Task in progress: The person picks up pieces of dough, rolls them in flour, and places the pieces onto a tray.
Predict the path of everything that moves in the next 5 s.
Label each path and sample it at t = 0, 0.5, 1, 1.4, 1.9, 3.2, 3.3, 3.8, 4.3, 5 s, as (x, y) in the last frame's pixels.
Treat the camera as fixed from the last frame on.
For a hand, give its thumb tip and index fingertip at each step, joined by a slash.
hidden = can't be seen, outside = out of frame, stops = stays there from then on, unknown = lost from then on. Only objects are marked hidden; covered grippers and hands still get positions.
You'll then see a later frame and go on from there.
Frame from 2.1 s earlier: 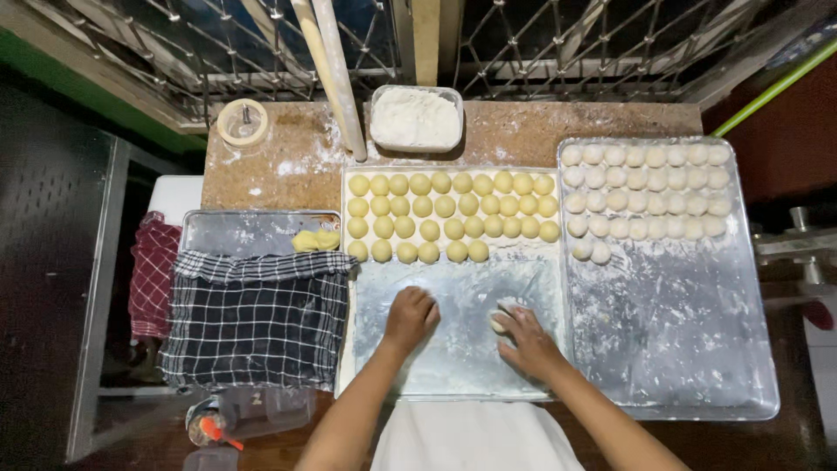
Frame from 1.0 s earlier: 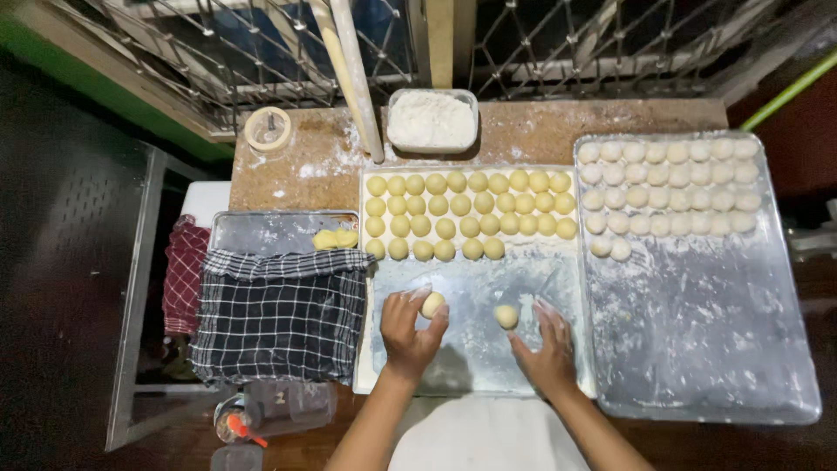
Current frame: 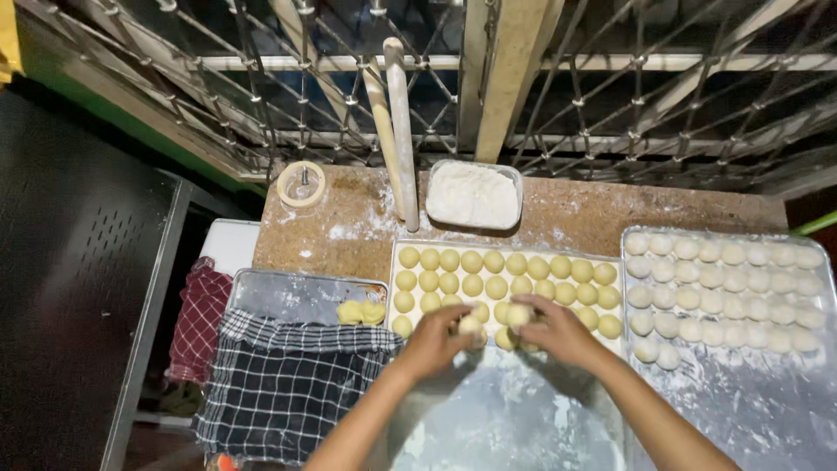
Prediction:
dough ball: (469, 326) hidden hidden hidden hidden (655, 356) (674, 365) (725, 371) (669, 356) (671, 356)
dough ball: (519, 314) (484, 207) (484, 197) hidden hidden (744, 368) (730, 374) (753, 376) (753, 376) (721, 369)
left hand: (478, 341)/(476, 315) (464, 211)/(463, 207) (466, 204)/(466, 198) (462, 208)/(464, 199) (462, 210)/(462, 203) (667, 376)/(663, 367) (690, 377)/(681, 362) (725, 417)/(733, 394) (654, 380)/(655, 360) (671, 381)/(674, 365)
right hand: (518, 339)/(514, 305) (479, 210)/(483, 200) (481, 206)/(481, 201) (481, 216)/(484, 203) (480, 214)/(480, 201) (716, 397)/(732, 376) (709, 394)/(727, 366) (743, 420)/(758, 394) (700, 397)/(710, 369) (706, 390)/(705, 366)

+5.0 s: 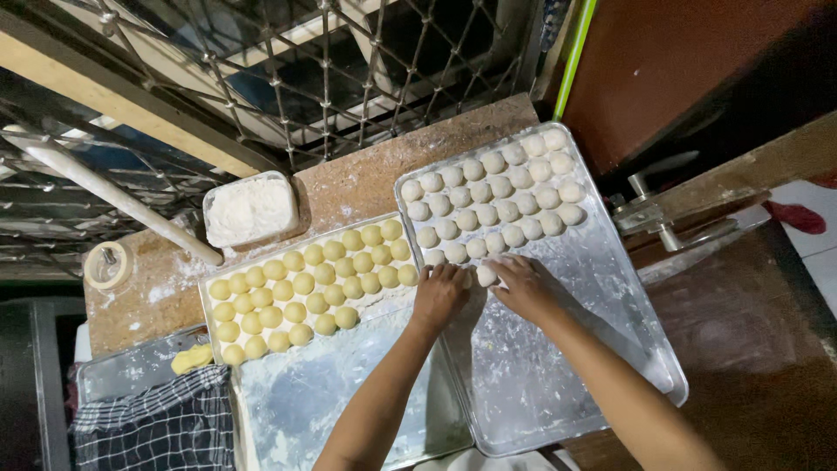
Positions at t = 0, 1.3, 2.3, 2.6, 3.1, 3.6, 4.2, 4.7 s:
dough ball: (464, 277) (488, 274) stops
dough ball: (487, 275) (509, 268) stops
yellow dough piece: (183, 361) (162, 373) (133, 375) (88, 381) (278, 430) (283, 419) (281, 444) hidden
yellow dough piece: (201, 353) (201, 353) (148, 332) (152, 332) (364, 393) (360, 389) (376, 407) (390, 395)
left hand: (467, 300)/(464, 285) (177, 379)/(174, 362) (156, 370)/(158, 362) (121, 381)/(117, 371) (304, 432)/(306, 415) (316, 420)/(312, 407) (314, 443)/(308, 431) (313, 441)/(308, 429)
right hand: (497, 295)/(490, 275) (242, 356)/(242, 349) (152, 332)/(150, 321) (158, 342)/(158, 325) (361, 409)/(374, 384) (362, 404)/(358, 385) (381, 425)/(371, 401) (397, 414)/(388, 395)

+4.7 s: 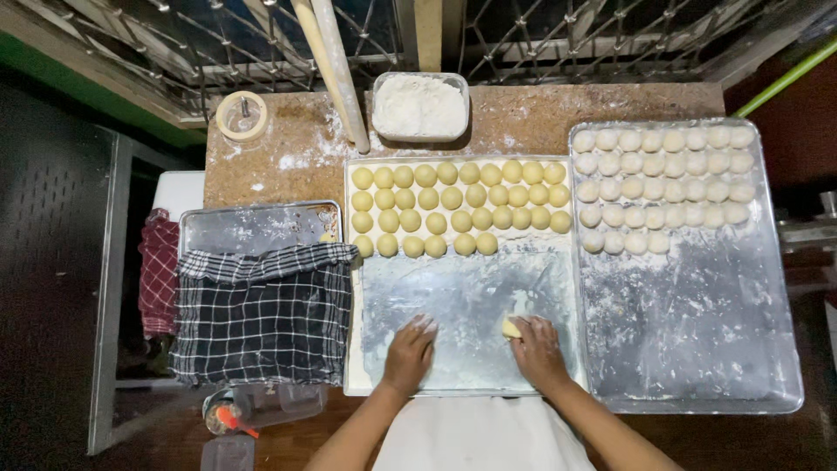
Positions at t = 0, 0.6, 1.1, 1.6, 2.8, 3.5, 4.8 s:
left hand: (438, 346)/(439, 333) (457, 341)/(454, 331) (465, 333)/(461, 327) (467, 320)/(465, 316) (447, 335)/(442, 335) (431, 315)/(426, 316) (456, 311)/(450, 312)
right hand: (513, 346)/(511, 326) (485, 345)/(489, 330) (483, 341)/(484, 334) (478, 328)/(484, 323) (497, 336)/(500, 333) (507, 320)/(511, 317) (486, 318)/(489, 313)

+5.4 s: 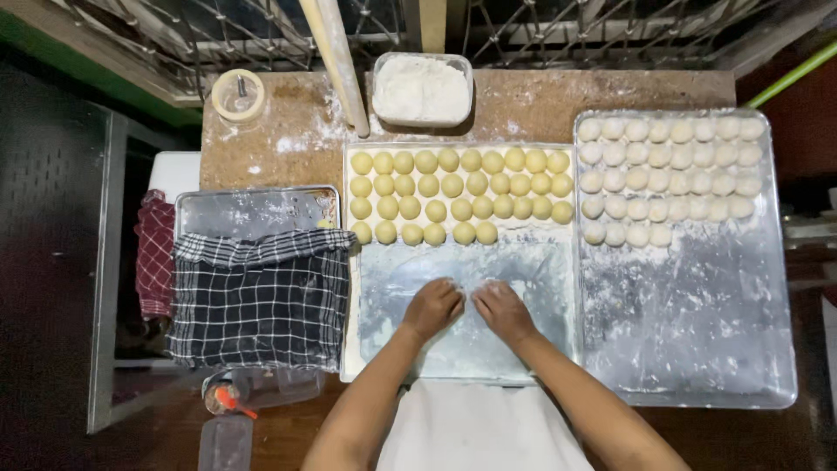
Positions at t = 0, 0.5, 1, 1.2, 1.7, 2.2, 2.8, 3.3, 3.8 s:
yellow dough piece: hidden hidden hidden hidden (504, 312) (500, 308) (497, 304) (495, 302) (490, 251)
left hand: (460, 305)/(454, 304) (429, 307)/(424, 309) (458, 300)/(452, 303) (440, 318)/(436, 320) (448, 298)/(444, 300) (440, 325)/(429, 300) (441, 319)/(424, 306) (441, 313)/(445, 294) (418, 299)/(429, 293)
right hand: (479, 305)/(482, 303) (499, 308)/(501, 305) (480, 307)/(481, 302) (497, 321)/(492, 318) (487, 326)/(495, 305) (500, 323)/(496, 309) (514, 322)/(534, 296) (490, 323)/(484, 305) (487, 263)/(483, 244)

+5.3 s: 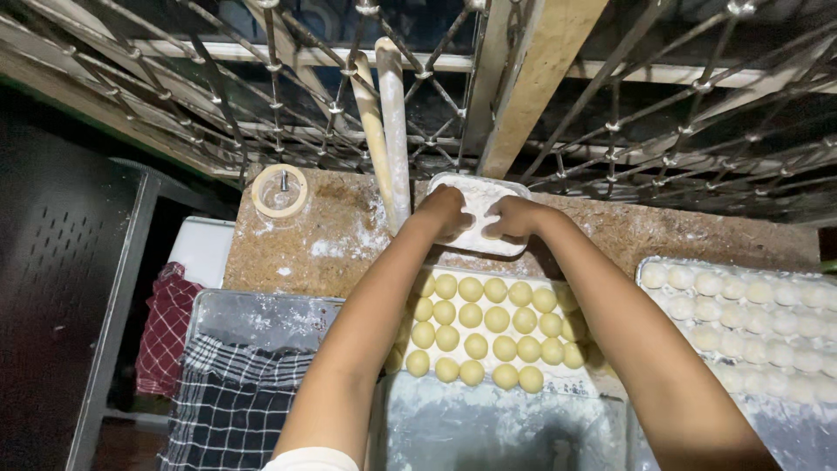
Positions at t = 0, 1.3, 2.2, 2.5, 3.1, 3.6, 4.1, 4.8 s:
yellow dough piece: hidden (643, 379) (789, 416) (768, 408) (763, 420) stops
yellow dough piece: hidden (831, 409) (805, 426) (787, 419) (788, 426) stops
black checkered cloth: (235, 408) (235, 408) (235, 408) (235, 408) (235, 408) (285, 426) (274, 448) (273, 442)
left hand: (470, 226)/(464, 214) (649, 390)/(647, 381) outside/(804, 454) (761, 441)/(764, 431) (421, 419)/(415, 402) (256, 396)/(258, 392) (257, 418)/(252, 414) (207, 379)/(209, 372)
right hand: (489, 235)/(490, 222) (785, 420)/(805, 408) (800, 454)/(813, 430) (772, 437)/(785, 419) (627, 416)/(615, 399) (362, 399)/(358, 387) (330, 456)/(334, 439) (241, 377)/(233, 358)

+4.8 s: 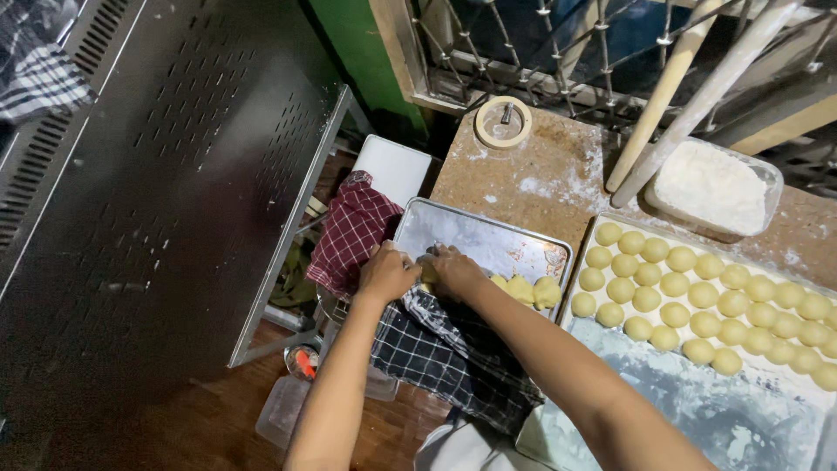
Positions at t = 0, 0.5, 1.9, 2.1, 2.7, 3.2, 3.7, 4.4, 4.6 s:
yellow dough lump: (403, 262) (406, 262) (678, 443) hidden hidden hidden hidden hidden hidden
yellow dough lump: (428, 270) (447, 241) (745, 458) (747, 457) (755, 453) (733, 444) hidden hidden hidden
left hand: (419, 277)/(413, 272) (415, 284)/(402, 254) outside/(681, 453) (706, 456)/(709, 432) (700, 438)/(697, 413) (690, 428)/(684, 420) (681, 421)/(681, 414) (687, 460)/(688, 451) (683, 423)/(680, 418)
right hand: (433, 286)/(425, 267) (453, 253)/(448, 244) (700, 457)/(719, 437) (728, 447)/(735, 427) (726, 454)/(733, 434) (712, 446)/(718, 441) (721, 444)/(730, 438) (700, 464)/(698, 454) (724, 445)/(729, 437)

